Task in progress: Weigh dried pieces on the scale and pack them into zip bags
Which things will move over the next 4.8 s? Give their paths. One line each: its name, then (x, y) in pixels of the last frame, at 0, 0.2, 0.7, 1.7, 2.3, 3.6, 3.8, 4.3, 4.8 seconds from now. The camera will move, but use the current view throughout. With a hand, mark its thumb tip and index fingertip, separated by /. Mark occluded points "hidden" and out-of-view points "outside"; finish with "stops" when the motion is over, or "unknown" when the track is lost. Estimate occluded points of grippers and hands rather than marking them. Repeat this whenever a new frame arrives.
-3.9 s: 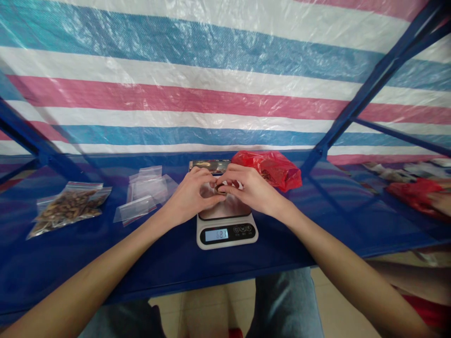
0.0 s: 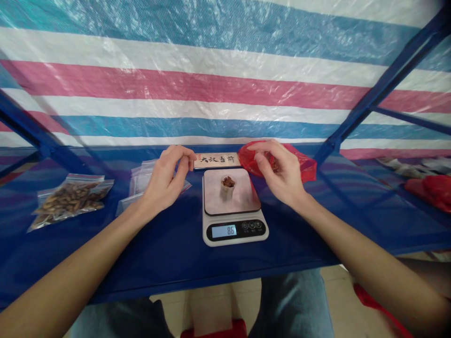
left hand: (188, 156)/(195, 163) (183, 155)/(189, 163) (190, 159)/(196, 164) (235, 191)/(225, 184) (234, 192)/(230, 182) (192, 154)/(194, 169) (194, 155)/(194, 169) (206, 165)/(203, 171) (225, 188)/(218, 178)
right hand: (258, 155)/(248, 152) (263, 151)/(253, 149) (284, 142)/(278, 148) (228, 185)/(223, 189) (257, 163)/(253, 162) (318, 128)/(304, 133) (314, 132)/(300, 134) (236, 192)/(229, 170) (226, 192)/(221, 174)

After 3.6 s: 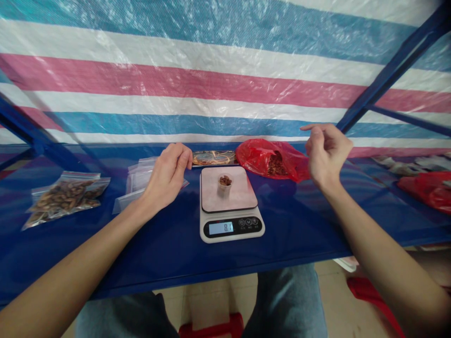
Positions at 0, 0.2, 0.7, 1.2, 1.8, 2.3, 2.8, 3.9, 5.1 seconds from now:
small clear cup of dried pieces: (224, 187) (224, 187) (224, 187) (225, 182) (229, 172) (218, 172) (214, 173) (215, 179) (225, 184)
left hand: (189, 152)/(191, 166) (191, 153)/(192, 167) (203, 162)/(201, 169) (223, 186)/(215, 176) (223, 179)/(223, 162) (226, 178)/(225, 165) (220, 177)/(219, 167) (227, 182)/(223, 174) (203, 155)/(208, 162)
right hand: (315, 126)/(301, 131) (311, 130)/(298, 132) (233, 190)/(227, 168) (224, 189)/(219, 172) (227, 182)/(225, 164) (226, 173)/(222, 174) (218, 171)/(219, 177) (221, 178)/(222, 185) (278, 148)/(275, 150)

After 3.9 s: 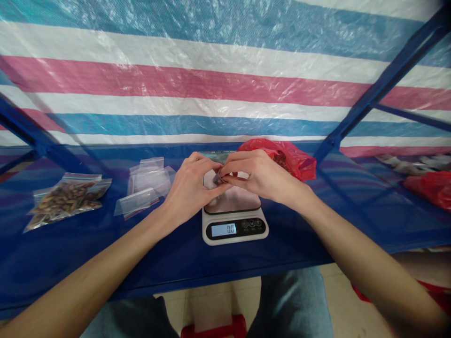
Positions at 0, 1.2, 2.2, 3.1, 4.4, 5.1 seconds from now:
small clear cup of dried pieces: (217, 179) (227, 185) (227, 185) (219, 182) (222, 181) (225, 185)
left hand: (229, 182)/(225, 174) (205, 156)/(209, 162) (194, 165)/(172, 181) (230, 186)/(226, 176) (230, 187)/(227, 176) (225, 189)/(229, 173)
right hand: (223, 178)/(224, 185) (281, 147)/(277, 150) (284, 136)/(270, 134) (227, 178)/(226, 181) (233, 178)/(230, 182) (280, 163)/(278, 163)

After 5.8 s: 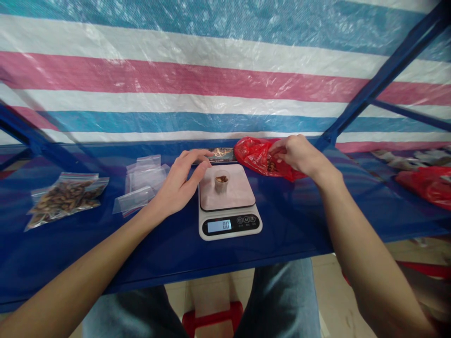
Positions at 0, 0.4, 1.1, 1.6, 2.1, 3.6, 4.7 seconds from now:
left hand: (207, 163)/(214, 161) (193, 161)/(205, 162) (188, 164)/(192, 175) (228, 190)/(221, 169) (225, 183)/(220, 174) (226, 186)/(222, 174) (224, 185)/(224, 173)
right hand: (283, 156)/(270, 158) (285, 134)/(273, 136) (266, 146)/(254, 151) (228, 173)/(220, 174) (222, 178)/(221, 180) (222, 180)/(222, 187) (223, 181)/(226, 186)

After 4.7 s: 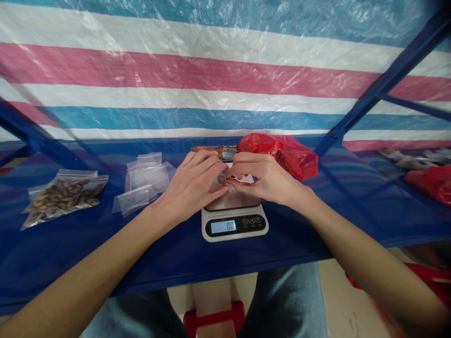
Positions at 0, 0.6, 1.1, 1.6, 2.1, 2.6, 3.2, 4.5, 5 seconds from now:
left hand: (229, 183)/(228, 171) (227, 179)/(224, 170) (229, 184)/(227, 172) (229, 182)/(231, 170) (222, 166)/(224, 151) (207, 154)/(214, 144) (188, 151)/(198, 145) (230, 181)/(227, 171) (229, 182)/(224, 175)
right hand: (228, 180)/(231, 185) (234, 176)/(227, 179) (232, 182)/(229, 187) (281, 143)/(280, 146) (279, 160)/(276, 168) (293, 132)/(283, 126) (285, 132)/(269, 131) (230, 171)/(226, 180) (230, 177)/(231, 183)

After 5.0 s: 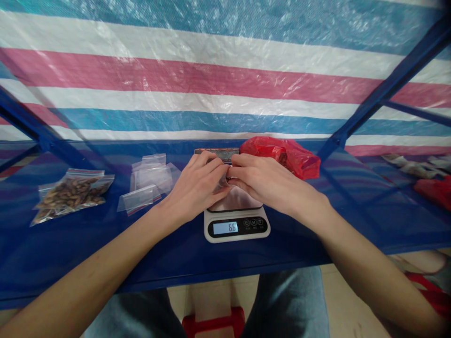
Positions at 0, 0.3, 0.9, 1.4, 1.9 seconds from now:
small brown dried piece: hidden hidden (233, 175) (277, 142) (280, 164)
left hand: (232, 184)/(227, 177) (233, 185)/(231, 174) (233, 185)/(231, 174) (230, 187)/(232, 176) (221, 173)/(220, 140)
right hand: (232, 179)/(233, 185) (232, 182)/(240, 190) (234, 180)/(236, 183) (282, 143)/(281, 143) (285, 165)/(283, 168)

